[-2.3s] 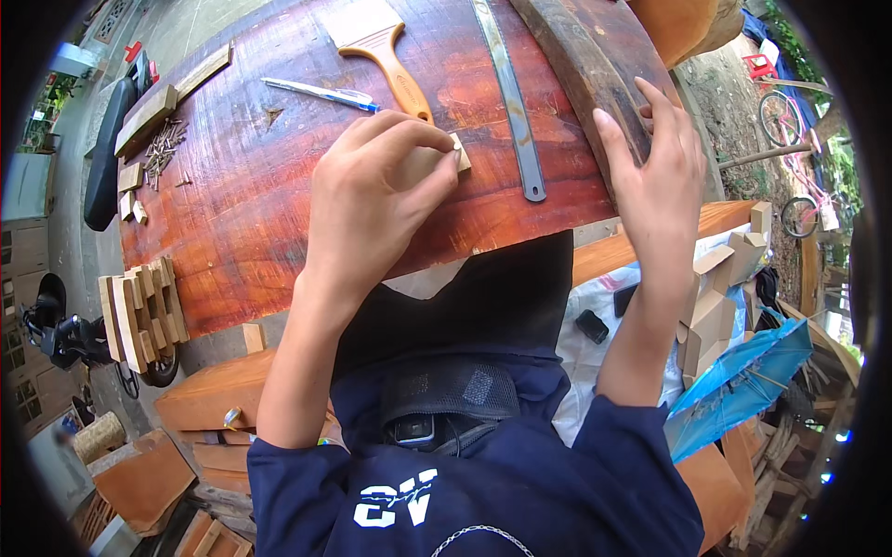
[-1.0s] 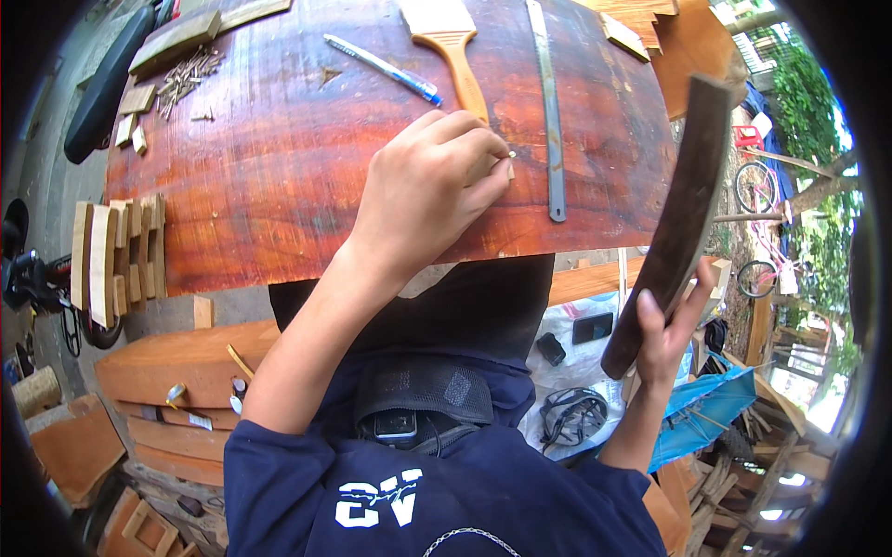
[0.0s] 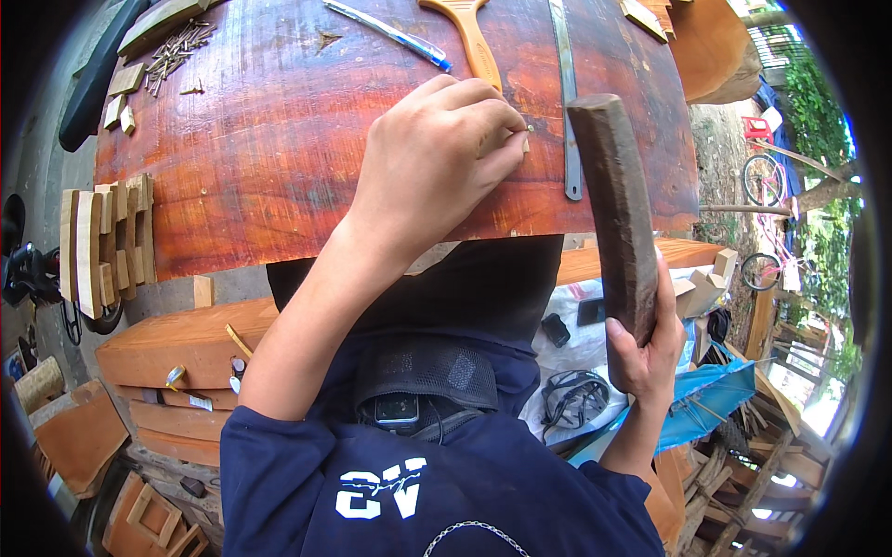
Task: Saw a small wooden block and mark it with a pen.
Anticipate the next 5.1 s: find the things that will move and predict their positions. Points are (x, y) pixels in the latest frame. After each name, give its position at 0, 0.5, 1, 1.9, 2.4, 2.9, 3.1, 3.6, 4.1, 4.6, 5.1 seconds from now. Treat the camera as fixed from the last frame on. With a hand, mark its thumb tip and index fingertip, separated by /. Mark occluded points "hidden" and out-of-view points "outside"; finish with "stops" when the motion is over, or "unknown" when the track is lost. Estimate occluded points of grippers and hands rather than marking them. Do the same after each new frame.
long dark wooden bar: (624, 237) (612, 242) (622, 232) (638, 226) (628, 228) (607, 234) (585, 235) (646, 216) (578, 225) (637, 211) (612, 206)
small pale wooden block: (516, 143) (517, 146) (516, 144) (518, 145) (486, 143) stops
left hand: (517, 139)/(512, 124) (522, 138)/(513, 126) (518, 137)/(509, 125) (520, 143)/(508, 125) (497, 162)/(488, 115) (501, 161)/(492, 115) (495, 156)/(483, 113) (501, 158)/(488, 113) (498, 160)/(486, 118) stops
right hand: (609, 324)/(657, 247) (610, 317)/(655, 243) (605, 314)/(656, 239) (613, 314)/(672, 233) (594, 325)/(657, 249) (584, 325)/(626, 245) (581, 317)/(624, 231) (612, 312)/(676, 233) (586, 311)/(627, 222) (595, 315)/(660, 232) (594, 312)/(652, 221)

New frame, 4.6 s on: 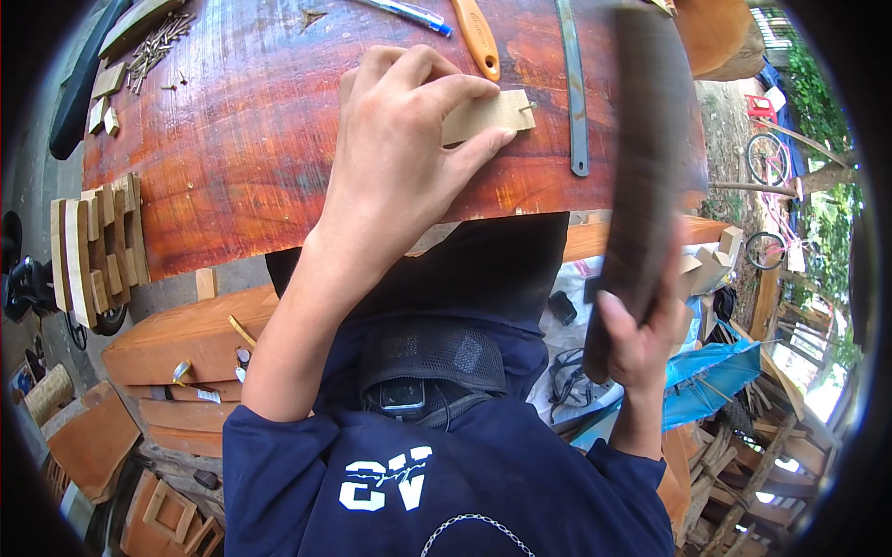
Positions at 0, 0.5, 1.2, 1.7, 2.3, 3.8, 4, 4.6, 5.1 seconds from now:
long dark wooden bar: (645, 188) (618, 183) (654, 149) (664, 91) stops
small pale wooden block: (488, 117) (482, 118) (477, 120) (440, 116) (425, 112) (358, 78) (355, 68) (352, 74) (367, 75)
hacksaw blade: (574, 72) (574, 72) (574, 72) (574, 72) (564, 40) (423, 105) (418, 90) (411, 93) (422, 89)
left hand: (498, 132)/(489, 86) (491, 132)/(484, 88) (488, 137)/(484, 93) (421, 143)/(411, 91) (393, 150)/(371, 108) (398, 99)/(381, 53) (398, 93)/(381, 52) (395, 95)/(380, 54) (406, 99)/(392, 51)
right hand: (603, 296)/(669, 210) (602, 293)/(661, 199) (651, 180)/(683, 150) (581, 80)/(601, 59) (565, 89)/(597, 80) (496, 274)/(484, 193) (492, 260)/(478, 179) (490, 264)/(471, 181) (488, 248)/(483, 166)

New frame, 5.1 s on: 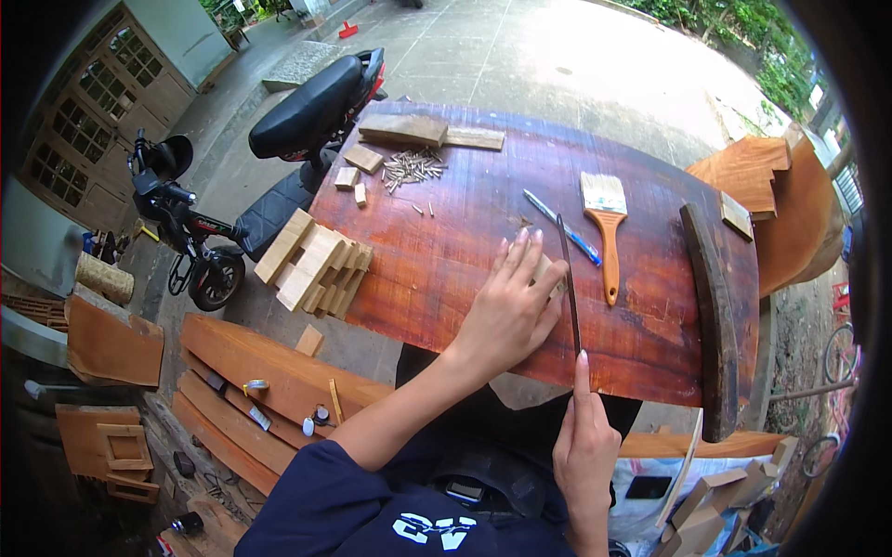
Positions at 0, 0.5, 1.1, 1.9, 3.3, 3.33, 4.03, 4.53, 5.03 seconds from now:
left hand: (560, 296)/(562, 262) (556, 297)/(562, 265) (561, 296)/(552, 252) (562, 294)/(551, 244) (555, 294)/(555, 258) (555, 295)/(557, 260) (552, 289)/(553, 257) (557, 292)/(560, 261) (558, 291)/(560, 262)

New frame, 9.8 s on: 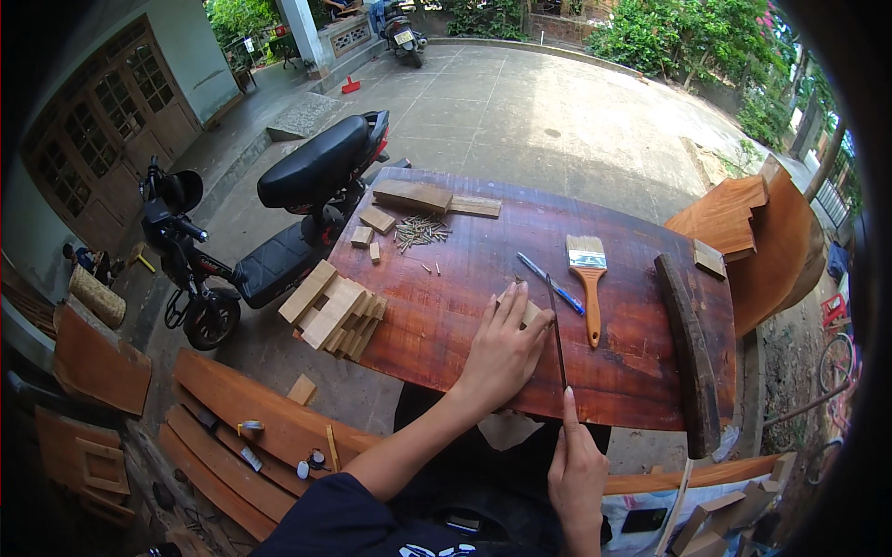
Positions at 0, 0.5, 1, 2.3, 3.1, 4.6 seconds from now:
hacksaw blade: (559, 337) (560, 347) (558, 340) (557, 345) (557, 354) (561, 371)
right hand: (567, 437)/(576, 389) (568, 445)/(576, 397) (566, 442)/(577, 392) (565, 445)/(575, 394) (563, 453)/(573, 401) (574, 455)/(580, 425)

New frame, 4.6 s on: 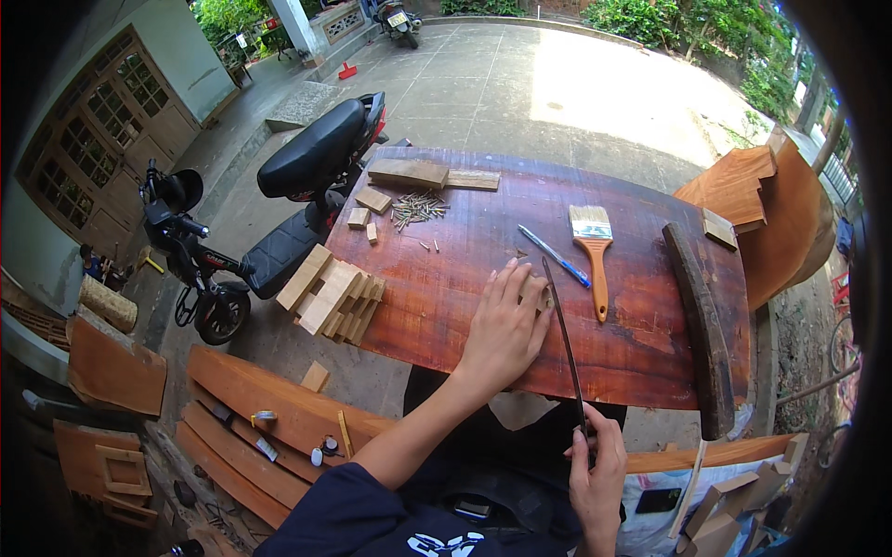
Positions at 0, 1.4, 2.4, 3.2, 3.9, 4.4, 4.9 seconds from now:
hacksaw blade: (569, 348) (568, 344) (566, 324) (574, 338) (571, 315) (578, 345) (578, 331)
right hand: (584, 436)/(590, 405) (580, 439)/(597, 394) (577, 423)/(593, 371) (584, 429)/(598, 379) (588, 411)/(596, 361) (589, 430)/(602, 382) (588, 425)/(600, 372)

